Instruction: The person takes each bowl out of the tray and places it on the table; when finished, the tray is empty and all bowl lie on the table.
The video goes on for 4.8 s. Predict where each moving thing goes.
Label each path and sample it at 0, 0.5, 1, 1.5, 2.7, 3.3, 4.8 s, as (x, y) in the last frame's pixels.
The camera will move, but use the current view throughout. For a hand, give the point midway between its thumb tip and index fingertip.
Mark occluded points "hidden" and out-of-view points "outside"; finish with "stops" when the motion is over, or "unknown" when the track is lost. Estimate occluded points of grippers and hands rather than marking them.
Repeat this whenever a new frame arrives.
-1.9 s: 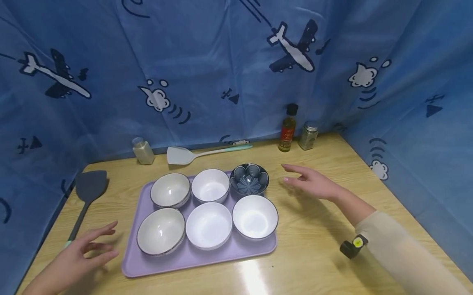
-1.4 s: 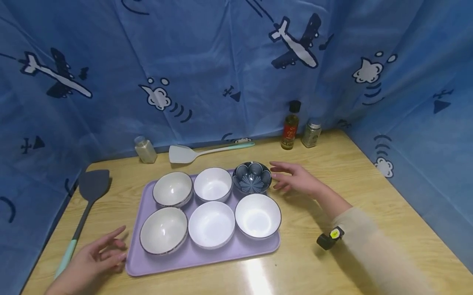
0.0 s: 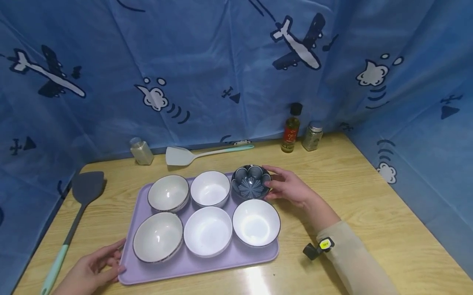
dark blue flower-patterned bowl: (251, 182) (265, 167) (275, 162) (274, 163) stops
white bowl with dark rim: (256, 223) (256, 223) (256, 223) (256, 223) (256, 223) (256, 223) (279, 185)
right hand: (263, 173) (277, 162) (287, 160) (286, 160) (281, 173) (261, 198) (284, 172)

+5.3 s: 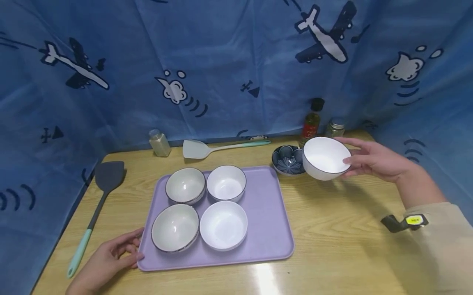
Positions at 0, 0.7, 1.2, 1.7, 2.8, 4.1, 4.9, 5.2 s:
white bowl with dark rim: (327, 158) (336, 153) (329, 154) stops
right hand: (331, 150) (342, 149) (335, 150) (335, 151) (335, 145) (252, 171) (239, 174) (240, 175)

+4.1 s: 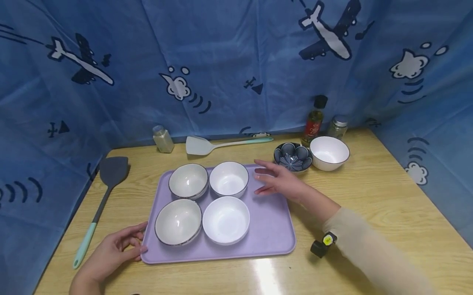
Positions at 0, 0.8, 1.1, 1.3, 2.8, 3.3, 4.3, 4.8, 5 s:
white bowl with dark rim: (229, 179) (229, 179) (230, 179) (233, 179) (305, 187) (308, 186) (305, 189) stops
right hand: (254, 168) (242, 170) (243, 171) (246, 171) (312, 177) (314, 177) (312, 180) (313, 178) (317, 174)

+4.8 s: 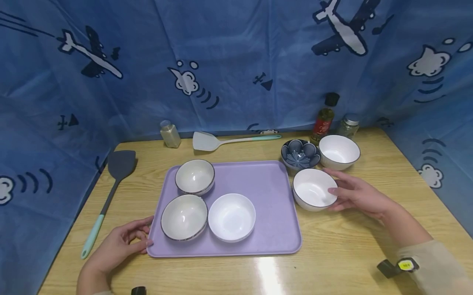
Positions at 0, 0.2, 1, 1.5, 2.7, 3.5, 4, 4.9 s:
plain white bowl: (232, 217) (232, 217) (232, 217) (232, 217) (232, 218) (242, 211) (277, 191) (342, 170)
right hand: (322, 178) (325, 174) (305, 167) (272, 173) (243, 199) (255, 194) (289, 179) (351, 162)

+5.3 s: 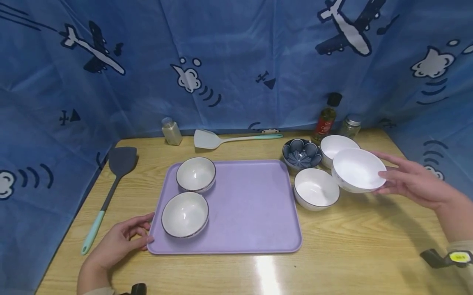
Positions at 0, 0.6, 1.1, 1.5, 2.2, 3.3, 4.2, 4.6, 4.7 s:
plain white bowl: (359, 170) (362, 175) (362, 183) stops
right hand: (365, 163) (369, 168) (367, 175) (366, 176) (371, 171) (319, 172) (249, 188) (233, 181) (230, 180)

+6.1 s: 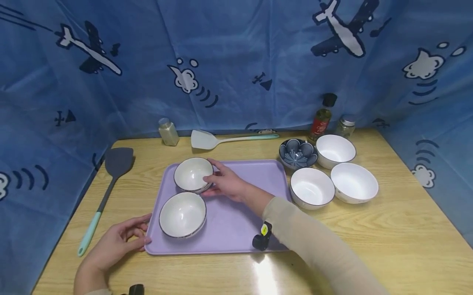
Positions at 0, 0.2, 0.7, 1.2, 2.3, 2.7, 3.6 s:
cream bowl with speckled rim: (194, 175) (197, 174) (207, 173) (220, 188) (292, 234) (311, 233) (323, 232)
right hand: (208, 168) (210, 166) (220, 166) (234, 177) (298, 213) (315, 213) (325, 213)

